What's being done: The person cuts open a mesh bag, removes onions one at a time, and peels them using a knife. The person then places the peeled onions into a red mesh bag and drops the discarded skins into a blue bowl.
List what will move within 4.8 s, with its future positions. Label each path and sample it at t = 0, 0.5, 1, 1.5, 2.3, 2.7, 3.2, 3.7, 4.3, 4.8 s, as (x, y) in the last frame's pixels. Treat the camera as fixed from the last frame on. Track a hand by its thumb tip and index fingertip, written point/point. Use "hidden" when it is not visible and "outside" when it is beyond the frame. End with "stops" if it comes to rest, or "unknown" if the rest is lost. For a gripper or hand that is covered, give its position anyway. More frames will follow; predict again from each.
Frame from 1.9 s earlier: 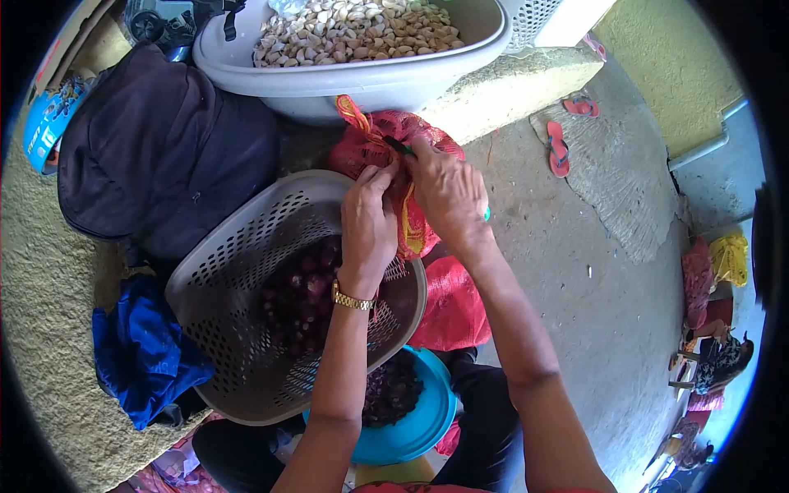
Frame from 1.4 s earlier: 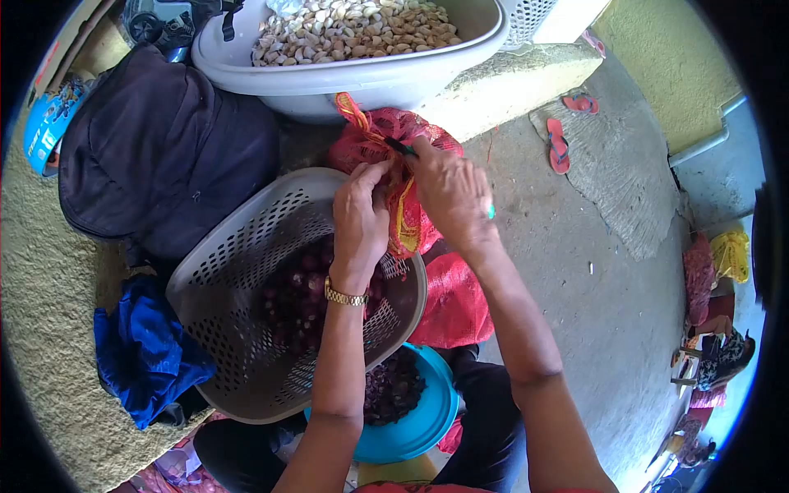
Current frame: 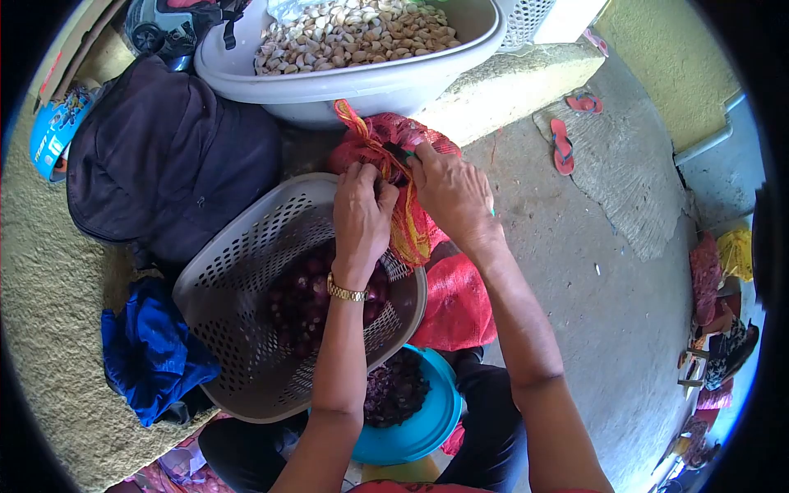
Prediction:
green utility knife: (422, 161) (421, 167) (419, 167) (427, 176) (419, 168) (446, 202) (448, 230) (454, 223) (435, 187) (433, 181)
red mesh onion sack with yellow trim: (399, 174) (398, 175) (396, 175) (414, 178) (405, 179) (429, 202) (436, 209) (429, 205) (417, 206) (417, 205)
left hand: (388, 184)/(376, 182) (391, 190)/(380, 192) (390, 190)/(378, 190) (383, 193)/(371, 197) (372, 174)/(355, 146) (377, 197)/(376, 190) (405, 210)/(395, 208) (393, 203)/(394, 192) (390, 211)/(393, 198) (392, 213)/(395, 200)
right hand: (416, 162)/(430, 162) (417, 167)/(426, 163) (418, 170)/(425, 164) (420, 181)/(418, 167) (422, 179)/(432, 167) (453, 214)/(462, 201) (452, 246)/(459, 229) (452, 237)/(461, 217) (426, 190)/(444, 189) (429, 187)/(445, 187)

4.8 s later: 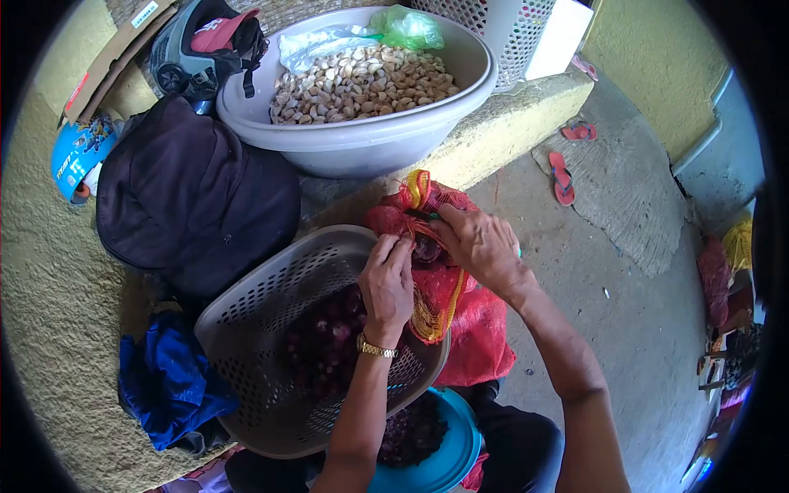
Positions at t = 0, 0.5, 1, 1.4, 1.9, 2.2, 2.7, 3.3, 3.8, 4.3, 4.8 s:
green utility knife: (441, 219) (438, 224) (457, 233) (468, 234) (461, 250) (427, 203) (433, 208) (437, 205) (419, 230) (410, 232) (410, 238)
left hand: (406, 250)/(409, 238) (408, 251)/(408, 240) (418, 189)/(389, 161) (420, 204)/(404, 175) (400, 243)/(394, 231) (384, 237)/(389, 234) (377, 230)/(384, 231) (382, 232)/(388, 229) stops
right hand: (439, 225)/(452, 224) (435, 229)/(450, 226) (437, 253)/(454, 239) (441, 249)/(458, 242) (447, 258)/(464, 241) (413, 220)/(425, 206) (410, 222)/(419, 225) (423, 209)/(434, 203) (426, 245)/(432, 244) (415, 253)/(421, 251) (416, 256)/(421, 255)

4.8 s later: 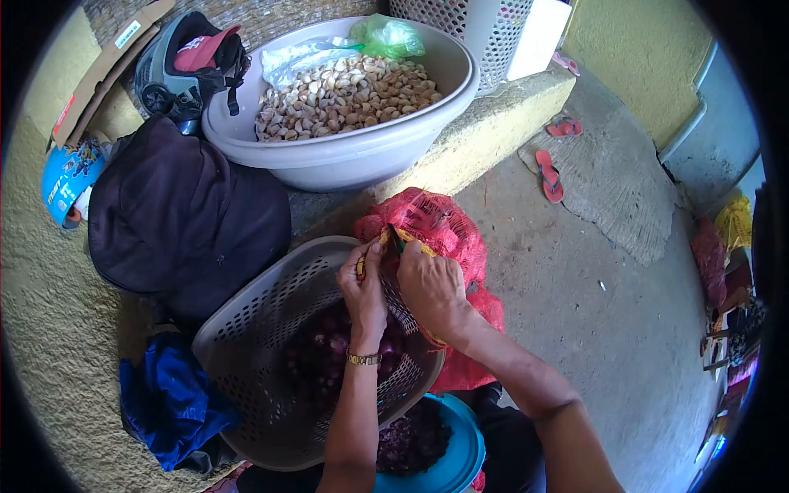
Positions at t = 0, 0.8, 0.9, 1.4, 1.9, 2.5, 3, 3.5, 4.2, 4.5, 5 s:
green utility knife: (402, 248) (394, 217) (397, 222) (410, 235) (394, 222) (383, 207) (496, 226) (512, 209) (507, 198) (487, 231) (498, 252)
red mesh onion sack with yellow trim: (425, 240) (426, 245) (425, 245) (424, 246) (423, 253) (424, 252) (421, 241) (421, 241) (448, 249) (439, 250) (437, 254)
left hand: (376, 244)/(382, 241) (368, 243)/(378, 244) (368, 244)/(374, 246) (366, 242)/(376, 245) (374, 244)/(379, 246) (409, 256)/(401, 239) (415, 265)/(383, 247) (364, 259)/(361, 253) (379, 268)/(371, 259) (445, 249)/(440, 210) (457, 269)/(436, 214)
right hand: (408, 266)/(414, 264) (390, 229)/(405, 223) (393, 235)/(405, 231) (404, 245)/(413, 243) (395, 229)/(392, 217) (387, 218)/(387, 208) (482, 246)/(478, 237) (496, 221)/(502, 210) (496, 207)/(505, 197) (477, 252)/(488, 225) (486, 261)/(496, 246)

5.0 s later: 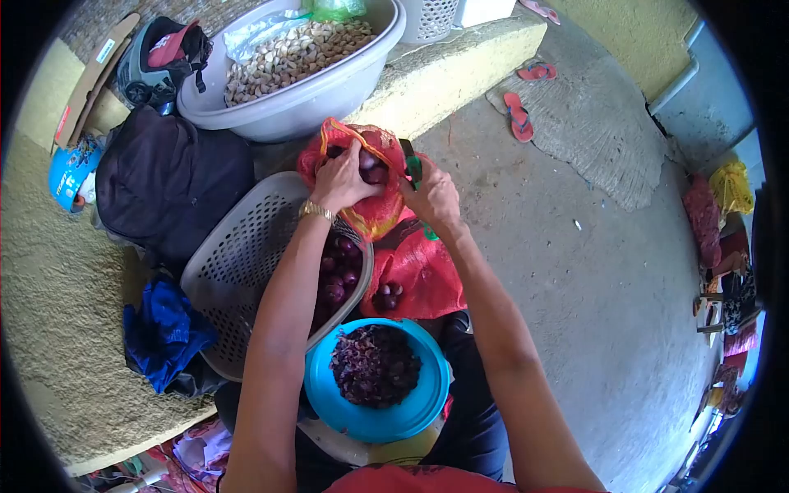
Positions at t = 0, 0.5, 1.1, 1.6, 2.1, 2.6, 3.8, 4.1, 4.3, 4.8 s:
green utility knife: (414, 171) (407, 167) (418, 207) (448, 281) (425, 194) (356, 153) (440, 245) (400, 151) (357, 151) (381, 129)
handful of red onions: (370, 166) (372, 164) (366, 204) (426, 273) hidden hidden hidden hidden hidden hidden
handful of red onions: hidden hidden hidden hidden hidden hidden (423, 282) (411, 294) stops
left hand: (382, 190)/(360, 145) (388, 188)/(360, 147) (393, 229)/(354, 162) (435, 289)/(420, 261) (385, 226)/(387, 213) (336, 170)/(320, 136) (426, 269)/(422, 258) (350, 178)/(347, 166) (340, 172)/(339, 156) (366, 156)/(355, 130)
right hand: (402, 179)/(414, 167) (400, 178)/(409, 156) (405, 211)/(406, 199) (440, 281)/(442, 279) (397, 186)/(411, 189) (351, 159)/(353, 148) (428, 247)/(435, 243) (372, 162)/(393, 152) (354, 168)/(362, 150) (381, 149)/(389, 130)

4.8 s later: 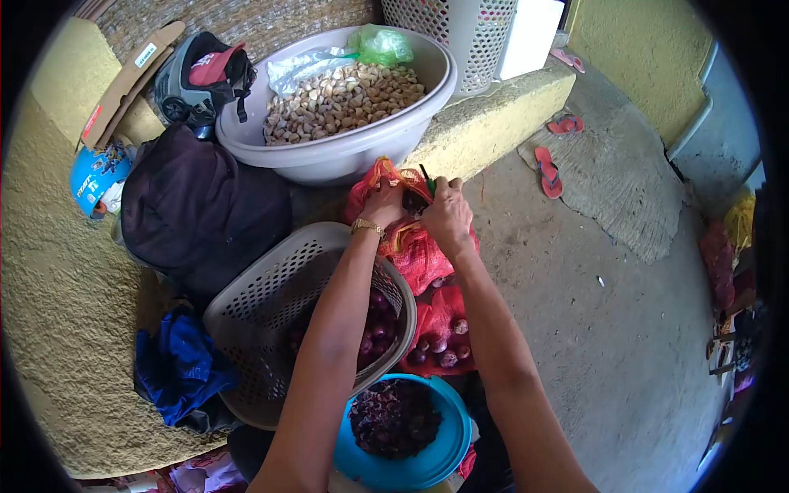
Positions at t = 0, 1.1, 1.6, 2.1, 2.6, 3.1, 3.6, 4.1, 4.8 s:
green utility knife: (432, 189) (472, 212) (465, 219) (464, 222) (482, 314) (465, 342) (468, 233) (456, 222) (468, 231)
handful of red onions: hidden hidden (434, 232) (418, 237) (465, 348) (446, 342) hidden hidden hidden
left hand: (412, 214)/(402, 185) (424, 241)/(420, 228) (439, 260)/(435, 218) (427, 260)/(420, 221) (477, 366)/(471, 338) (450, 353)/(448, 337) (415, 254)/(415, 244) (432, 240)/(423, 219) (439, 247)/(437, 231)
right hand: (431, 210)/(439, 190) (457, 217)/(462, 223) (450, 228)/(456, 226) (453, 225)/(461, 223) (467, 315)/(475, 314) (454, 336)/(455, 339) (436, 243)/(466, 225) (446, 234)/(456, 220) (456, 236)/(462, 222)

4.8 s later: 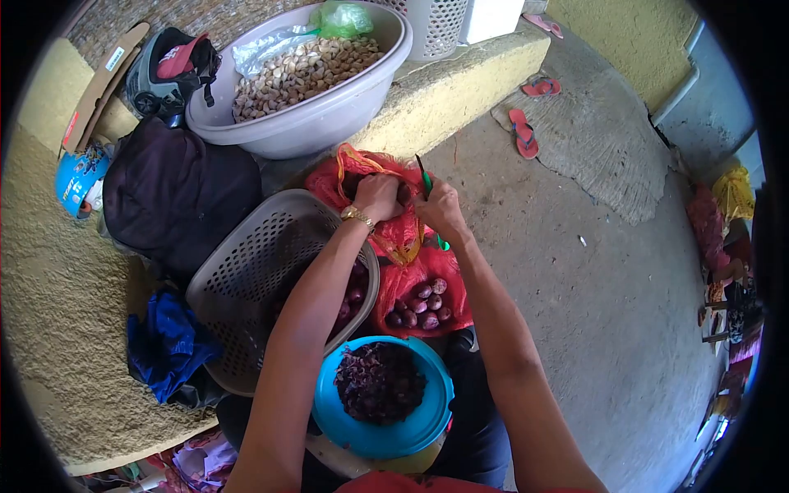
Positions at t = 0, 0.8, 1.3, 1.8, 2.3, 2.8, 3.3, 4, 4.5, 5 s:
green utility knife: (428, 187) (446, 260) (443, 227) (408, 174) (410, 183) (411, 188) (409, 178) (442, 282) (441, 258) (381, 183)
handful of red onions: (399, 196) (427, 301) hidden hidden hidden hidden hidden hidden hidden hidden
handful of red onions: hidden hidden hidden hidden hidden hidden (373, 181) (425, 295) hidden hidden
left hand: (401, 205)/(398, 190) (433, 315)/(426, 292) (435, 311)/(428, 295) (370, 193)/(363, 176) (371, 197)/(363, 176) (376, 191)/(368, 184) (385, 195)/(380, 176) (436, 313)/(429, 283) (432, 305)/(425, 293) (357, 197)/(352, 179)
right hand: (415, 192)/(421, 180) (428, 260)/(438, 263) (422, 223)/(429, 230) (405, 189)/(404, 175) (404, 195)/(404, 173) (407, 201)/(409, 184) (406, 191)/(404, 174) (434, 284)/(436, 284) (427, 254)/(426, 255) (368, 185)/(374, 177)

